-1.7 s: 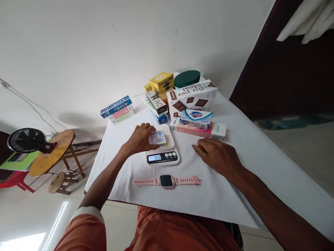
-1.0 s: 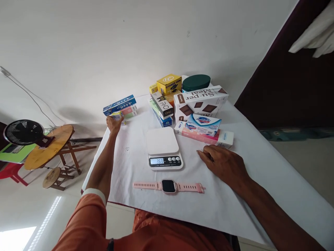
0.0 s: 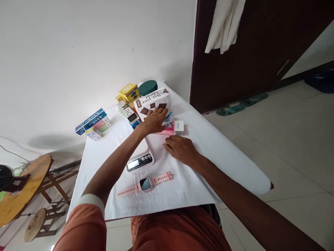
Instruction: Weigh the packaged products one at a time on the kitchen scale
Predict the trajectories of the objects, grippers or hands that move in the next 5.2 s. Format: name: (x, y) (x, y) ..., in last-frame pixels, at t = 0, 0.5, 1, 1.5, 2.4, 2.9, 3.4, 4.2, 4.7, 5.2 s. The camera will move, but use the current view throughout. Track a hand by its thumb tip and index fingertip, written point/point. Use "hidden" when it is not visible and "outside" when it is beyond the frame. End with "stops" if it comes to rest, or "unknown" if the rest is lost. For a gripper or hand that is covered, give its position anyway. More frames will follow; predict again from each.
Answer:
blue and white soap box: (168, 119) (141, 135) (134, 143) (129, 143) (103, 125) (101, 127) (100, 130) stops
long pink and white box: (169, 130) (169, 130) (169, 130) (169, 130) (169, 130) (169, 130) (169, 130) (175, 125) (136, 148) (132, 151)
left hand: (163, 126)/(169, 114) (140, 144)/(145, 130) (135, 151)/(137, 135) (131, 150)/(129, 142) (110, 126)/(101, 129) (110, 127)/(102, 131) (116, 114)/(111, 116) (169, 132)/(173, 118) (137, 154)/(138, 142) (134, 157)/(131, 140)
right hand: (165, 143)/(167, 146) (165, 143)/(169, 147) (165, 143)/(170, 149) (165, 143)/(171, 150) (165, 143)/(171, 149) (165, 143)/(170, 149) (165, 143)/(169, 148) (166, 144)/(168, 148) (162, 143)/(171, 146) (154, 137)/(161, 140)

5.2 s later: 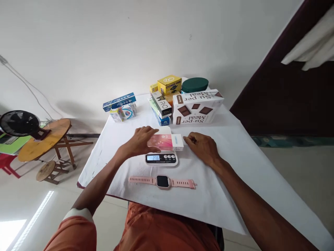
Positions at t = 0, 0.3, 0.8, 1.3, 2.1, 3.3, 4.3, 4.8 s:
long pink and white box: (162, 142) (157, 136) (125, 120) (123, 123) stops
long black and white box: (161, 103) (161, 103) (161, 103) (161, 103) (151, 113) (126, 113) (122, 118) (122, 118)
long light green and white box: (156, 109) (156, 109) (156, 109) (156, 109) (156, 109) (156, 109) (163, 106) (157, 108)
left hand: (159, 149)/(160, 132) (152, 144)/(152, 133) (124, 125)/(125, 118) (154, 105)/(146, 99) (153, 115)/(151, 107) (121, 120)/(124, 112) (167, 102)/(154, 98) (164, 105)/(153, 99)

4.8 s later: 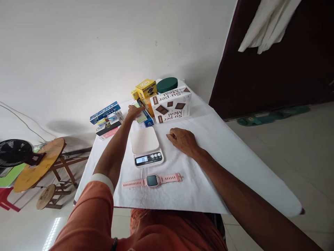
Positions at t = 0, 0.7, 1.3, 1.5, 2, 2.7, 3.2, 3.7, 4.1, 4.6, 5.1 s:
long light green and white box: (139, 114) (143, 132) (145, 138) (147, 138) (109, 115) (107, 117) stops
long blue toothpaste box: (148, 120) (148, 120) (148, 120) (148, 120) (148, 120) (148, 120) (143, 116) (142, 116) (142, 117) (134, 115) (143, 137)
left hand: (145, 110)/(135, 105) (139, 145)/(141, 130) (142, 145)/(141, 131) (142, 150)/(141, 136) (107, 126)/(105, 116) (110, 118)/(107, 108) (146, 114)/(142, 112) unknown

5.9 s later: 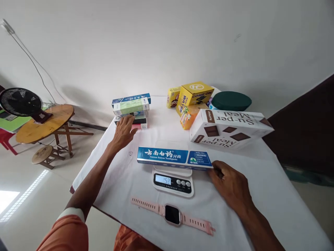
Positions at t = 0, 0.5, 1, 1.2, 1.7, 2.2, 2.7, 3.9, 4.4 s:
long blue toothpaste box: (174, 158) (174, 158) (174, 158) (178, 157) (134, 114) (134, 112) (132, 109) (149, 119) (149, 119)
white Super Meal box: (229, 130) (229, 130) (229, 130) (229, 130) (229, 130) (229, 130) (229, 130) (232, 128) (181, 152)
left hand: (138, 128)/(138, 118) (136, 129)/(138, 117) (154, 143)/(153, 124) (167, 170)/(169, 148) (129, 121)/(130, 111) (132, 117)/(129, 103) (137, 116)/(134, 102) (207, 135)/(214, 102) (169, 151)/(174, 128)

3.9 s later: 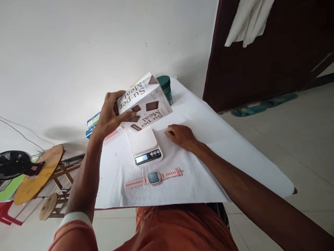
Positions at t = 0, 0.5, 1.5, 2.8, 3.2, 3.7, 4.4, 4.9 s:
white Super Meal box: (142, 104) (137, 133) (102, 137) stops
orange box: (148, 107) (148, 107) (148, 107) (150, 107) (136, 114) (138, 136) (138, 135) (106, 147)
left hand: (134, 114)/(128, 95) (128, 136)/(125, 120) (99, 141)/(93, 128) (151, 106)/(143, 101) (137, 115)/(129, 110) (141, 139)/(133, 128) (141, 139)/(134, 125) (107, 149)/(99, 141)

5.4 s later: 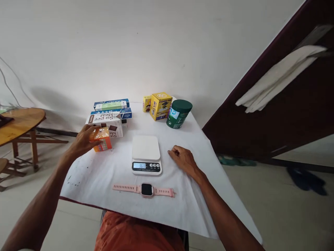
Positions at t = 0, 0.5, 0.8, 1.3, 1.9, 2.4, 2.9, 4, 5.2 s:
dark green tub: (178, 114) (177, 116) (176, 115) (154, 130) (143, 140) (136, 138) (110, 141) (114, 138) (114, 138)
large yellow box labelled WATER: (161, 107) (161, 107) (161, 107) (161, 107) (161, 107) (161, 107) (161, 107) (160, 109) (148, 138)
left hand: (102, 141)/(101, 128) (97, 143)/(97, 130) (94, 144)/(95, 130) (115, 151)/(117, 144) (124, 161)/(126, 163) (124, 163)/(125, 166) stops
right hand: (169, 151)/(174, 157) (172, 114)/(196, 104) (170, 115)/(188, 106) (151, 131)/(164, 113) (145, 140)/(159, 112) (130, 140)/(134, 115) (105, 145)/(103, 121) (155, 108)/(167, 98) (146, 144)/(150, 118)

